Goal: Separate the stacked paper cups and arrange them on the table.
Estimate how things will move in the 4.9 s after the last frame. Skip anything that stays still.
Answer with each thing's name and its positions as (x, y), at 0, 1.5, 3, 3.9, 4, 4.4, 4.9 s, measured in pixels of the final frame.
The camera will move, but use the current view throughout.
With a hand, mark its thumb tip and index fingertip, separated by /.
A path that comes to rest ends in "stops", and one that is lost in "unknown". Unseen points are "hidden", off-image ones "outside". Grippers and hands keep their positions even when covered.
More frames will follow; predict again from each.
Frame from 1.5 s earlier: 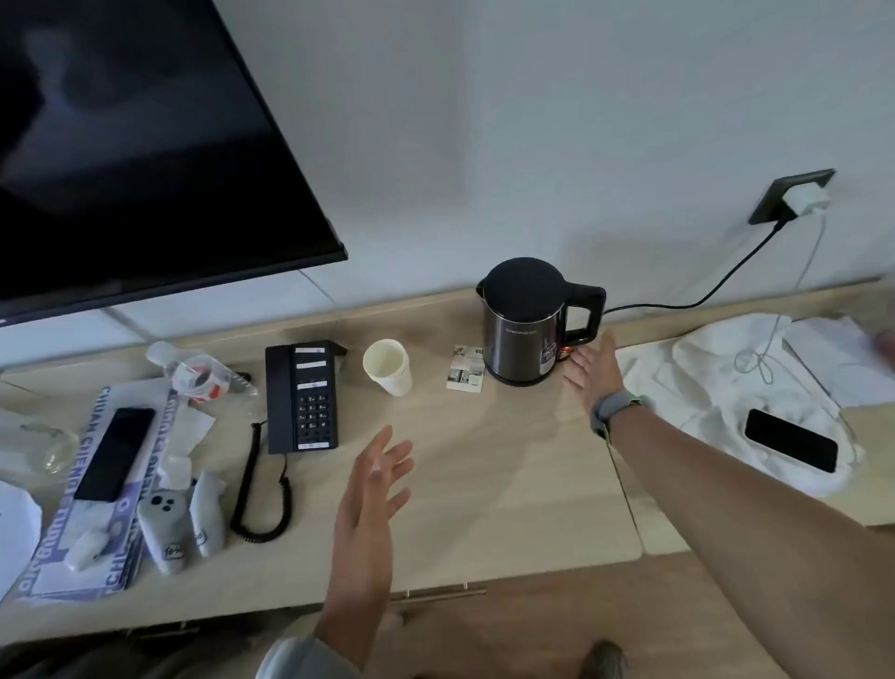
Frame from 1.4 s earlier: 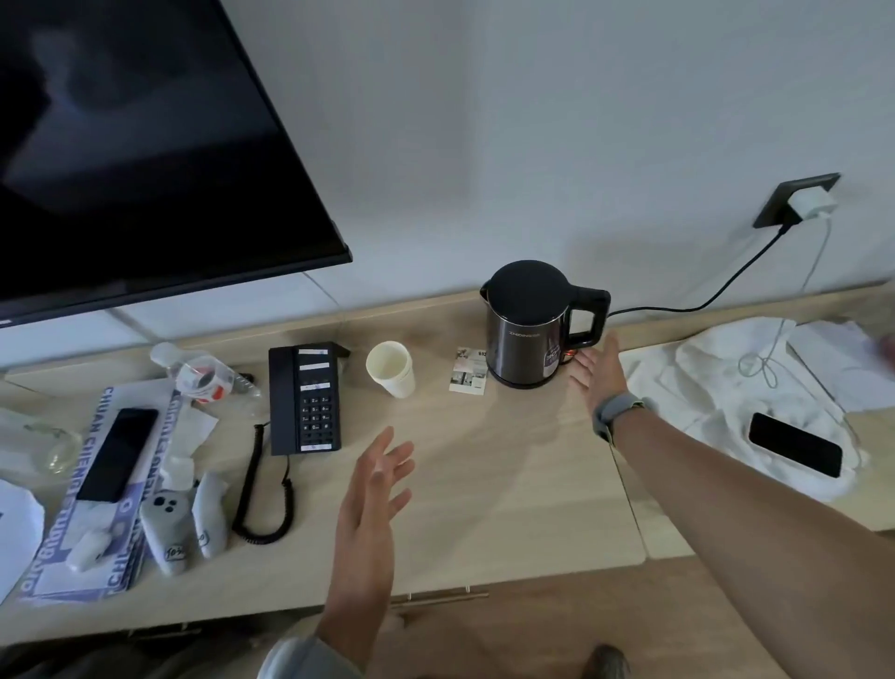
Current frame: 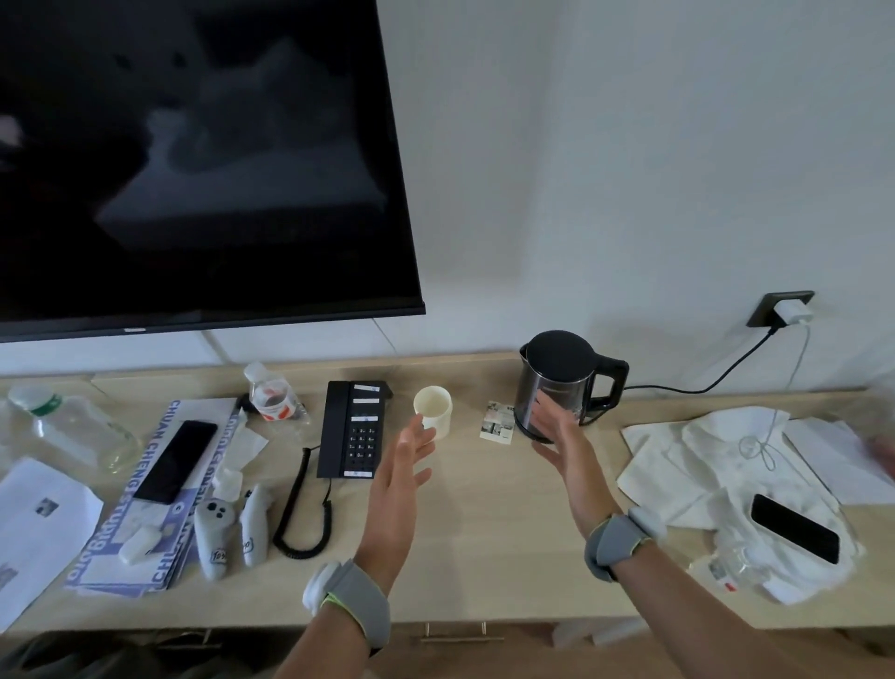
white paper cup: (434, 410) (434, 410) (434, 409) (453, 463) (452, 467) (452, 478) (453, 478)
left hand: (407, 431)/(426, 414) (401, 408)/(405, 398) (407, 398)/(410, 394) (428, 459)/(437, 446) (431, 463)/(438, 450) (436, 478)/(436, 462) (462, 498)/(440, 434)
right hand: (555, 410)/(536, 391) (485, 401)/(474, 391) (459, 390)/(446, 385) (500, 455)/(479, 448) (494, 453)/(477, 453) (492, 467)/(474, 463) (488, 491)/(471, 458)

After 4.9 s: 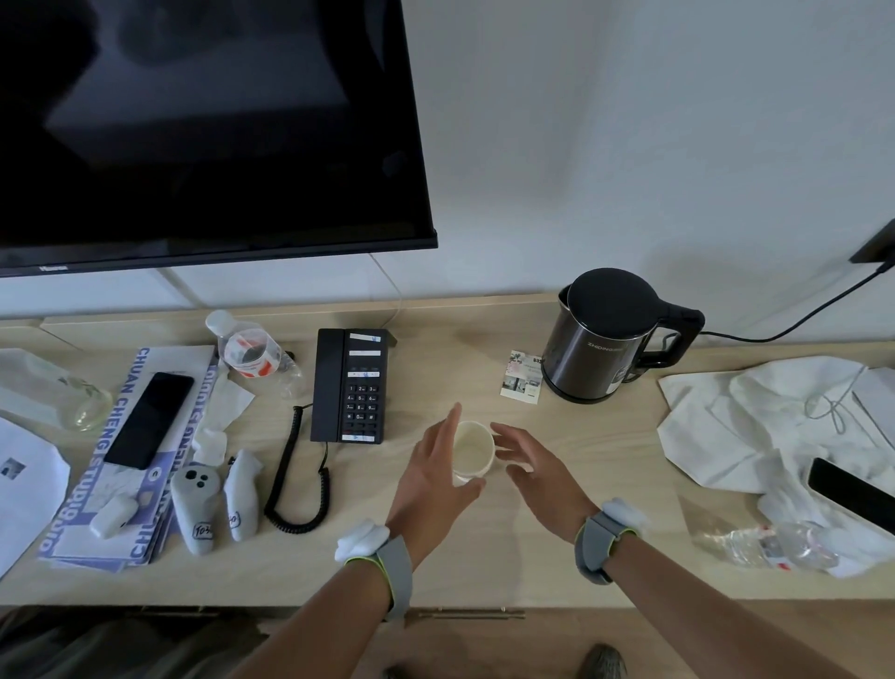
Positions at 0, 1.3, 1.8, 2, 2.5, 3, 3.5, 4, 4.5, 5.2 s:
white paper cup: (471, 451) (476, 449) (476, 441) (478, 439) (482, 430) (490, 418) (491, 412) (477, 399) (446, 433) (456, 487)
left hand: (484, 480)/(456, 402) (487, 475)/(457, 394) (495, 462)/(457, 387) (497, 458)/(458, 387) (495, 452)/(470, 375) (503, 442)/(481, 362) (508, 427)/(477, 359) (504, 419)/(460, 345) (466, 451)/(427, 380) (472, 511)/(451, 431)
right hand: (514, 469)/(494, 429) (465, 479)/(475, 434) (466, 474)/(478, 429) (465, 472)/(479, 428) (476, 463)/(483, 420) (478, 452)/(484, 407) (479, 449)/(495, 413) (487, 447)/(512, 409) (500, 472)/(529, 413) (499, 541)/(505, 493)

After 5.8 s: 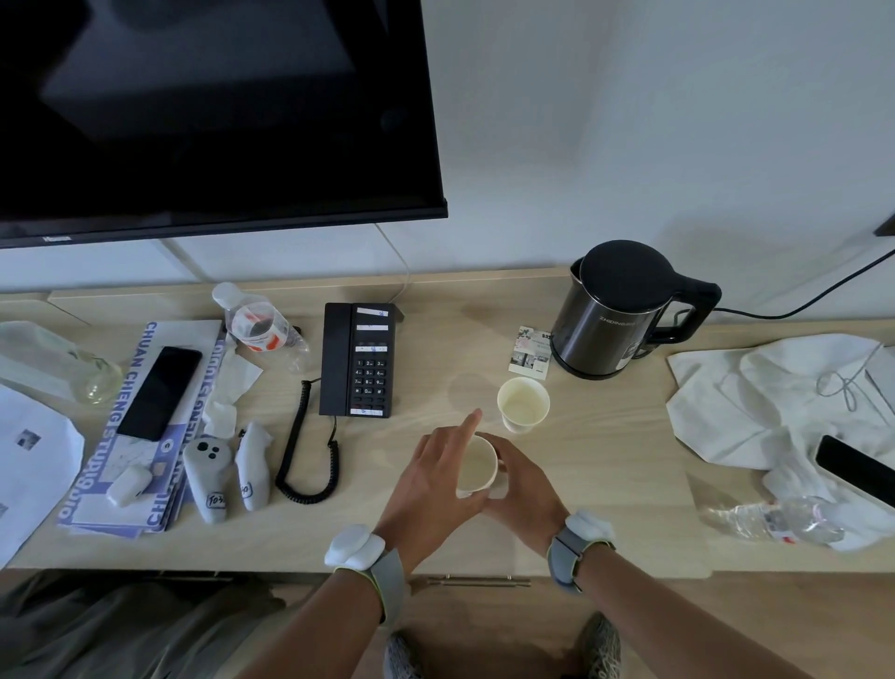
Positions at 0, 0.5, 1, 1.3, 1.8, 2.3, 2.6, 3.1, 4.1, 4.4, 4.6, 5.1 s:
white paper cup: (477, 463) (478, 460) (474, 435) (467, 427) (432, 426) (432, 462) (438, 471) (440, 485) (428, 465) (426, 429) (415, 400) (442, 389)
white paper cup: hidden (502, 475) (502, 460) (509, 456) stops
white paper cup: hidden hidden hidden hidden hidden hidden hidden hidden (451, 484) (440, 472) (437, 466) (443, 472)
left hand: (485, 491)/(473, 407) (493, 484)/(464, 402) (496, 461)/(461, 378) (491, 454)/(449, 369) (455, 448)/(410, 374) (453, 490)/(426, 410) (454, 499)/(435, 422) (455, 516)/(441, 431) (452, 493)/(421, 413) (456, 455)/(412, 374) (444, 423)/(401, 348) (464, 408)/(430, 343)
right hand: (462, 497)/(472, 439) (463, 491)/(477, 444) (473, 486)/(489, 438) (484, 483)/(503, 433) (504, 497)/(522, 439) (510, 542)/(525, 523) (467, 551)/(477, 507) (431, 519)/(453, 459) (430, 501)/(447, 459) (429, 492)/(451, 455) (427, 490)/(451, 453) (438, 504)/(460, 458)

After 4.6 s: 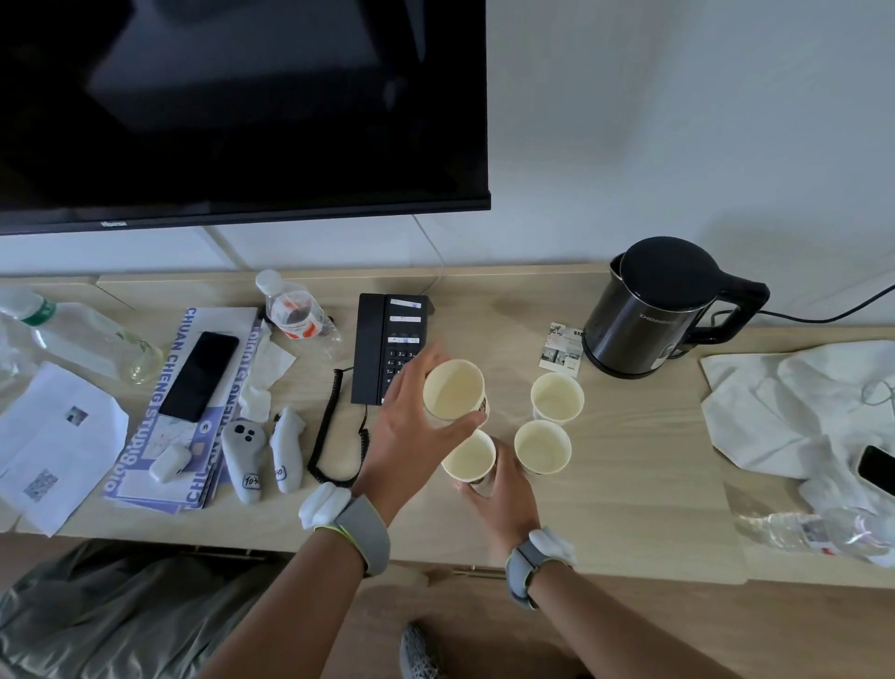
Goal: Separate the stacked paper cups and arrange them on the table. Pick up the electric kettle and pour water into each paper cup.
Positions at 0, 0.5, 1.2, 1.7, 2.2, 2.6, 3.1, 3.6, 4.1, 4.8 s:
white paper cup: (454, 391) (476, 382) (482, 389) stops
left hand: (482, 415)/(442, 338) (497, 401)/(465, 336) (498, 403)/(464, 344) (463, 381)/(465, 340) (476, 382)/(472, 352) (478, 381)/(497, 377) (459, 366)/(490, 446) (506, 391)/(506, 361) (545, 354)/(555, 339) (627, 278)/(645, 270)
right hand: (457, 481)/(481, 446) (468, 496)/(490, 451) (516, 524)/(509, 503) (587, 404)/(569, 362) (597, 409)/(576, 365) (632, 387)/(577, 378) (658, 373)/(627, 440) (662, 385)/(604, 366) (783, 317)/(729, 300) (799, 274)/(749, 280)

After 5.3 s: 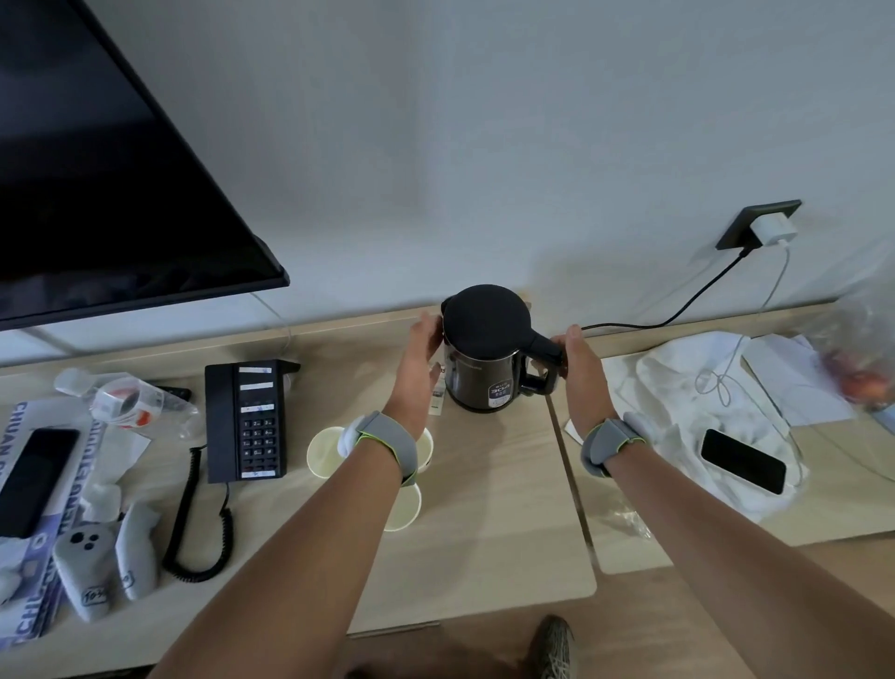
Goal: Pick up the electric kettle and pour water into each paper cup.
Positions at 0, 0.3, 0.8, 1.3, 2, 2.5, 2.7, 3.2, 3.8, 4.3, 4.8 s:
white paper cup: (404, 507) (404, 507) (404, 507) (404, 507) (404, 507) (404, 507) (404, 507) (404, 507) (403, 501) (421, 500) (425, 499)
steel and black electric kettle: (485, 347) (487, 347) (486, 346) (482, 337) (483, 355) (485, 398) (489, 425) (498, 478) (510, 496) (514, 508) (510, 513)
left hand: (430, 318)/(453, 318) (444, 315)/(473, 316) (446, 319)/(467, 321) (438, 316)/(461, 314) (417, 335)/(455, 329) (389, 407)/(420, 388) (324, 468)/(364, 432) (370, 566)/(379, 543) (412, 559)/(393, 507) (419, 564)/(405, 508) (418, 566)/(408, 510)
right hand: (570, 330)/(542, 360) (553, 333)/(533, 365) (545, 327)/(543, 370) (543, 318)/(546, 360) (560, 334)/(561, 383) (567, 371)/(572, 423) (566, 401)/(568, 450) (576, 451)/(582, 502) (583, 468)/(607, 514) (558, 466)/(588, 497) (519, 461)/(561, 498)

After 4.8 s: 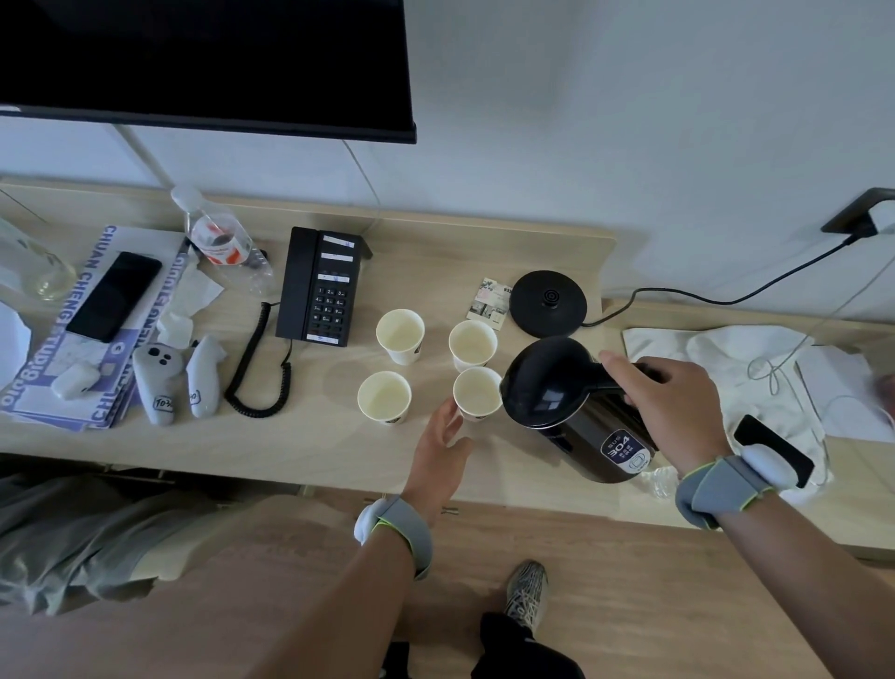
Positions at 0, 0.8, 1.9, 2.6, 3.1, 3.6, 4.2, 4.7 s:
steel and black electric kettle: (573, 409) (564, 407) (565, 410) (564, 408) (563, 405) (564, 389) (560, 351) (552, 341)
left hand: (462, 448)/(460, 399) (458, 449)/(461, 396) (449, 447)/(462, 397) (449, 444)/(462, 397) (448, 402)/(464, 386) (436, 381)/(464, 377) (431, 352)/(464, 363) (429, 345)/(468, 341)
right hand: (609, 351)/(633, 400) (582, 347)/(620, 392) (579, 350)/(630, 392) (576, 347)/(623, 389) (582, 351)/(629, 392) (622, 334)/(624, 373) (604, 293)/(619, 338) (569, 279)/(610, 321)

